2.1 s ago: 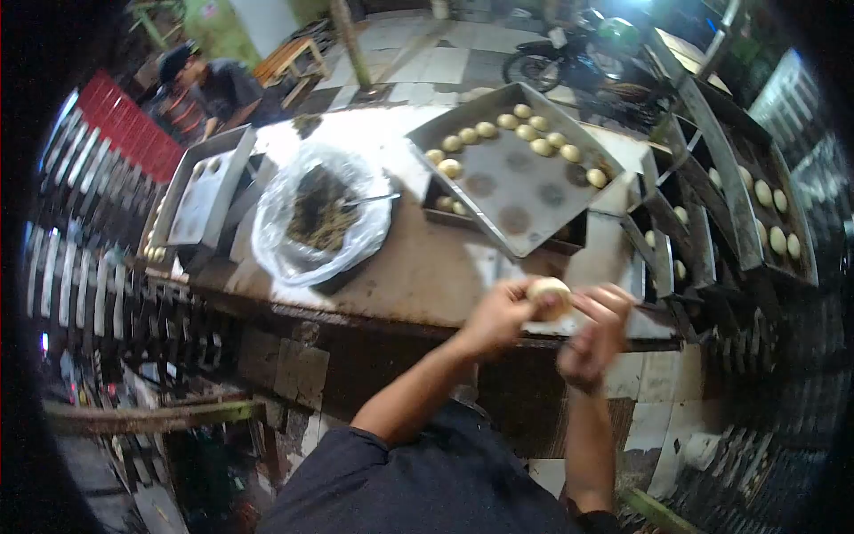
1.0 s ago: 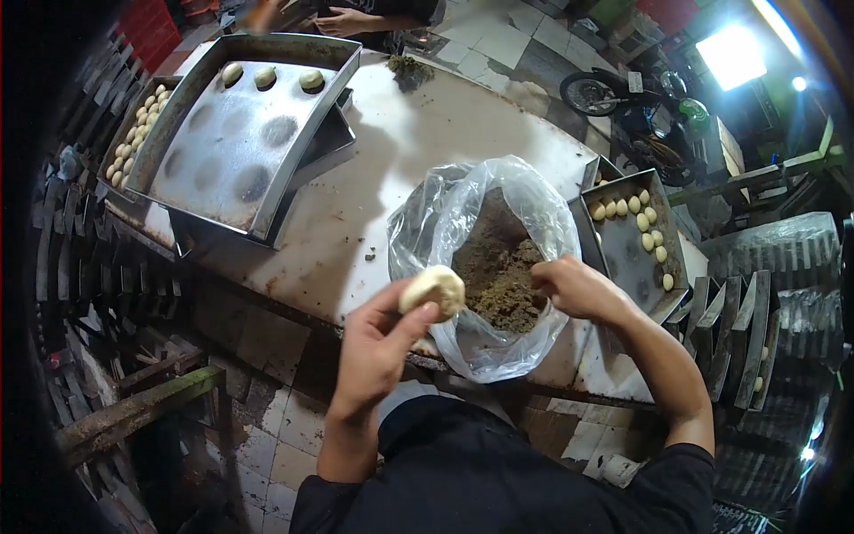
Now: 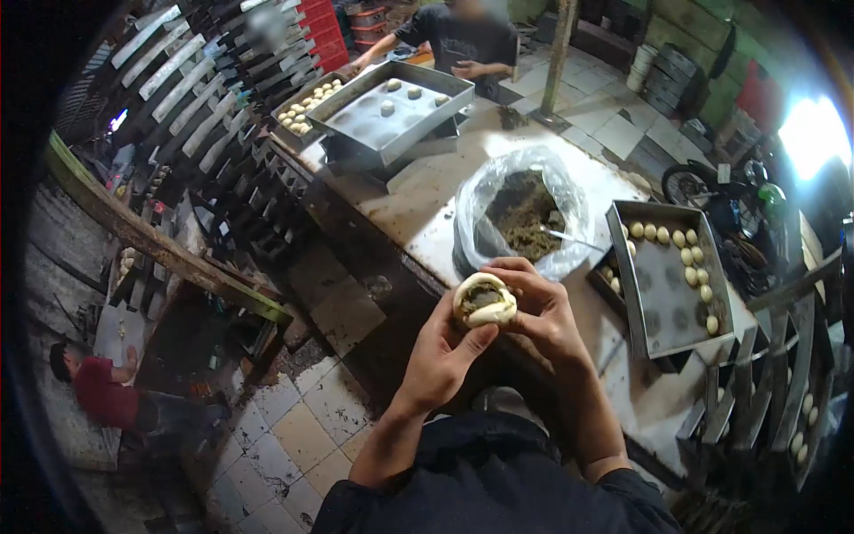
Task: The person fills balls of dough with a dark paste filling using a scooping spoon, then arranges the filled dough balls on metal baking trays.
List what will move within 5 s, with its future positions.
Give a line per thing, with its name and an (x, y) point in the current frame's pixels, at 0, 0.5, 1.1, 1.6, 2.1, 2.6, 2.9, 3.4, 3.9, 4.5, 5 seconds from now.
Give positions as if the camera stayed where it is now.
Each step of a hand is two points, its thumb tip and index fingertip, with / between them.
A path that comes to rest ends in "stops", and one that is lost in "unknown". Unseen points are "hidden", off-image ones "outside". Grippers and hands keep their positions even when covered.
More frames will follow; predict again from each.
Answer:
metal spoon: (568, 238) (568, 238) (568, 238) (568, 238) (568, 238) (568, 238) (568, 238) (568, 238) (568, 238) (568, 238) (528, 213)
pale dough ball: (484, 303) (454, 450) outside (691, 504) (725, 475) (757, 441) hidden (810, 341) stops
pale dough ball: (630, 248) (630, 248) (630, 248) (630, 248) (630, 248) (630, 248) (630, 248) (630, 248) (666, 262) (580, 355) (323, 227)
left hand: (494, 325)/(487, 286) (452, 444)/(455, 426) outside/(699, 523) (704, 494)/(695, 492) (721, 400)/(721, 394) (744, 465)/(771, 435) (771, 440)/(773, 393) (702, 337)/(698, 328) (668, 264)/(661, 258) (590, 352)/(593, 355) (310, 216)/(322, 216)
right hand: (496, 320)/(484, 274) (463, 468)/(467, 453) (680, 532)/(690, 523) (693, 502)/(696, 496) (713, 407)/(704, 395) (754, 447)/(752, 427) unknown

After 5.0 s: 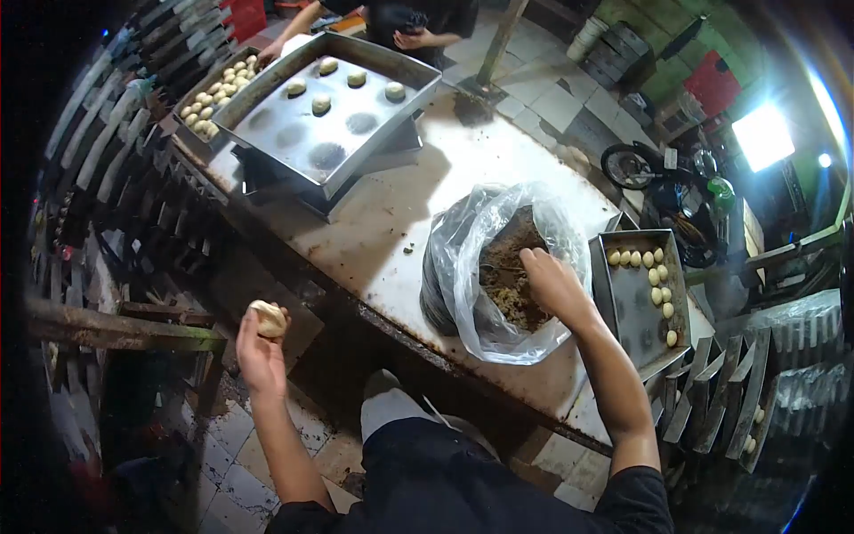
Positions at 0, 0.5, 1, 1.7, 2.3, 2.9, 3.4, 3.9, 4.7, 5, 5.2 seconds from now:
metal spoon: (520, 267) (527, 269) (535, 271) (567, 296) stops
pale dough ball: (267, 319) (364, 345) (519, 308) (552, 362) outside (671, 469) (683, 431) (727, 496) (765, 372) stops
pale dough ball: (626, 258) (626, 258) (626, 258) (626, 258) (626, 258) (626, 258) (626, 258) (626, 258) (626, 256) (643, 292) (649, 416)
left hand: (247, 312)/(261, 303) (352, 334)/(367, 334) (517, 309)/(522, 302) (550, 347)/(563, 340) outside/(654, 528) (682, 469)/(682, 462) (700, 423)/(690, 427) (727, 513)/(750, 475) (632, 271)/(633, 247) (658, 291)/(651, 295) (663, 430)/(664, 419)
right hand: (529, 272)/(533, 264) (508, 275)/(509, 273) (565, 287)/(559, 284) (566, 394)/(586, 341) outside (676, 474)/(679, 470) (688, 425)/(697, 415) (729, 500)/(737, 485) (773, 440)/(778, 428) (736, 514)/(744, 500) (702, 511)/(701, 500)

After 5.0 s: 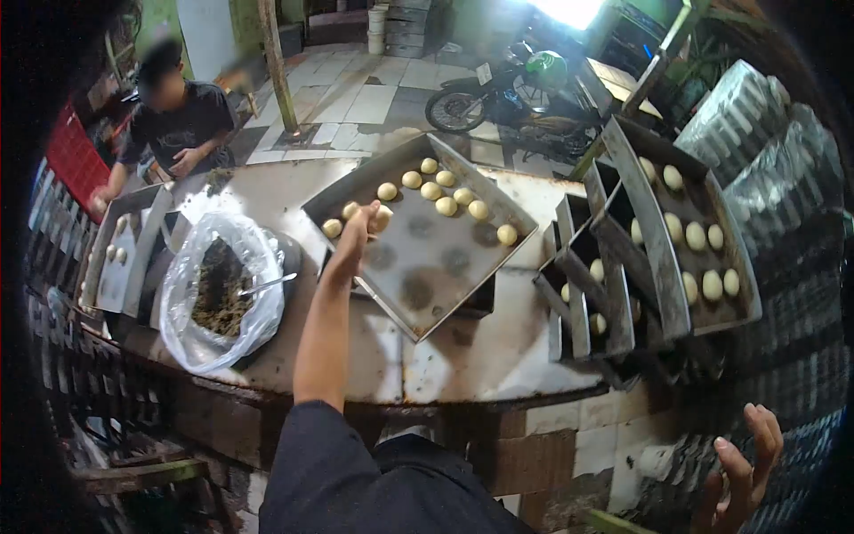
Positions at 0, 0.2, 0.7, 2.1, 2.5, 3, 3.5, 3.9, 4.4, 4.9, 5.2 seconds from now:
metal spoon: (267, 284) (267, 284) (267, 284) (218, 283) (245, 292) stops
pale dough ball: (379, 218) (417, 356) (190, 393) (154, 327) (176, 420) (249, 500) (525, 503) (599, 461) (675, 396) (699, 195) (699, 195)
left hand: (375, 205)/(382, 214) (428, 373)/(433, 354) (172, 389)/(186, 386) (137, 334)/(149, 311) (155, 433)/(157, 408) (216, 521)/(213, 505) outside (626, 492)/(611, 486) (714, 416)/(734, 363) (592, 336)/(602, 318) (503, 411)/(512, 395)
right hand: (715, 471)/(723, 434) (595, 496)/(591, 471) (254, 296)/(264, 284) (232, 286)/(220, 284) (167, 450)/(149, 413) outside/(220, 523) outside/(545, 529) (620, 490)/(620, 484) (717, 391)/(705, 367) (720, 185)/(719, 164) (680, 368)/(675, 342)

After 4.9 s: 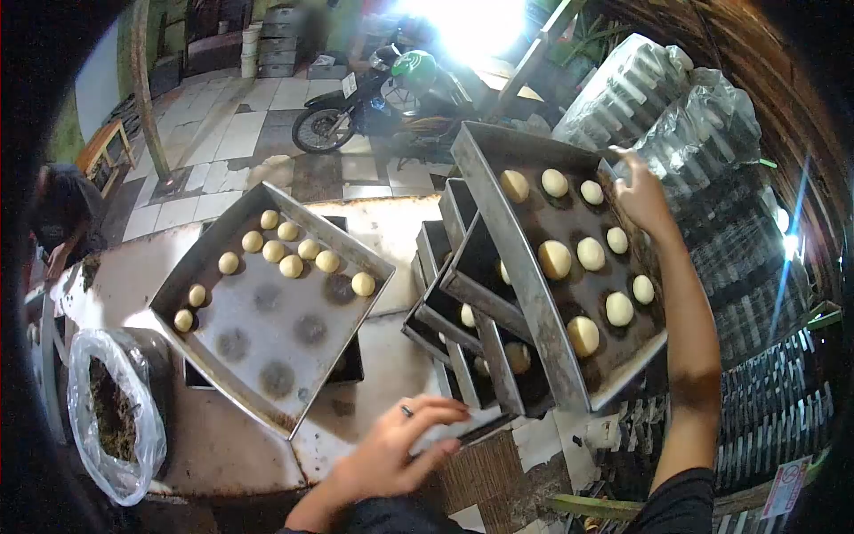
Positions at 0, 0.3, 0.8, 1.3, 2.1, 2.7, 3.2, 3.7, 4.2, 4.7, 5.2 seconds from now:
metal spoon: (127, 418) (127, 418) (127, 418) (127, 418) (127, 418) (127, 418) (127, 418) (127, 418) (127, 418) (118, 425) (108, 432)
pale dough ball: (291, 266) (291, 266) (291, 266) (291, 266) (291, 266) (291, 266) (292, 263) (241, 358) outside hidden hidden
left hand: (454, 445)/(464, 418) (376, 530)/(379, 515) outside unknown
right hand: (619, 183)/(617, 157) outside outside (121, 447)/(113, 442) outside (630, 436)/(644, 422) (601, 302)/(594, 273) outside outside (107, 417)/(103, 401) (114, 422)/(113, 423)

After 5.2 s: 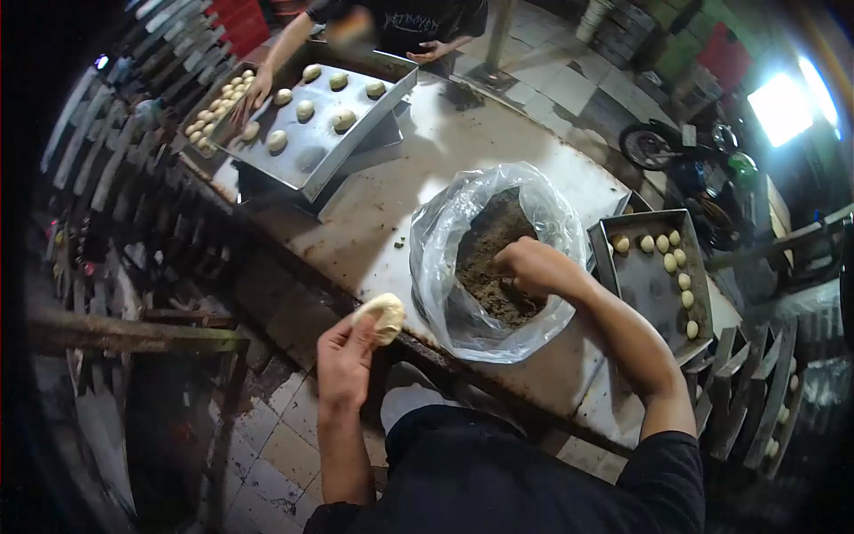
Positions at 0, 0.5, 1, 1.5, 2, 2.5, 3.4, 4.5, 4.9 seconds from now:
metal spoon: (526, 276) (528, 285) hidden hidden hidden hidden hidden hidden (503, 277)
pale dough ball: (380, 318) (520, 282) (514, 288) (612, 476) hidden hidden (638, 408) (666, 333) (666, 333)
pale dough ball: (647, 243) (647, 243) (647, 243) (647, 243) (647, 243) (647, 243) (583, 414) (316, 265) (447, 314)
left hand: (367, 317)/(382, 306) (506, 277)/(533, 274) (513, 317)/(514, 261) (627, 497)/(636, 482) (628, 517)/(614, 515) (667, 363)/(673, 347) (592, 407)/(592, 408) (297, 249)/(317, 256) (435, 324)/(446, 306)
right hand: (520, 275)/(507, 271) (554, 306)/(554, 297) (525, 323)/(542, 264) (629, 514)/(648, 500) (619, 511)/(624, 502) (616, 420)/(619, 419) (652, 411)/(650, 408) (497, 246)/(493, 238) (516, 280)/(510, 277)

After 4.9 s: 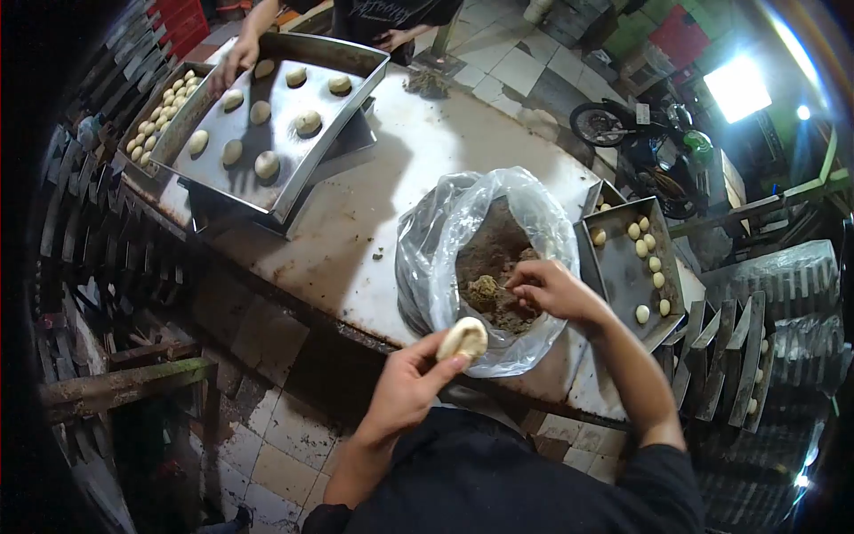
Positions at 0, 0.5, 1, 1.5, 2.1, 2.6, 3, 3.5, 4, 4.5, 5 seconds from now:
metal spoon: (500, 287) (557, 303) (548, 298) (548, 298) (548, 298) (548, 298) (548, 298) (548, 298) (548, 298) (545, 294) (541, 289)
pale dough ball: (463, 340) (476, 313) (502, 476) (459, 529) (547, 420) (592, 339) (613, 290) stops
pale dough ball: (599, 236) (599, 236) (599, 236) (599, 236) (599, 236) (599, 236) (618, 291) (636, 376) (469, 412) (360, 312) (529, 318)
left hand: (463, 359)/(466, 336) (472, 334)/(492, 310) (532, 509)/(517, 486) outside (638, 465)/(632, 455) (662, 385)/(656, 383) (615, 246)/(610, 226) (648, 387)/(646, 374) (466, 423)/(483, 413) (355, 323)/(368, 300) (536, 317)/(538, 312)
right hand: (520, 293)/(513, 289) (576, 316)/(574, 314) (554, 507)/(549, 501) outside (635, 464)/(634, 460) (646, 388)/(635, 376) (638, 316)/(641, 299) (657, 426)/(653, 420) (573, 305)/(581, 290) (471, 274)/(464, 268) (558, 310)/(557, 307)

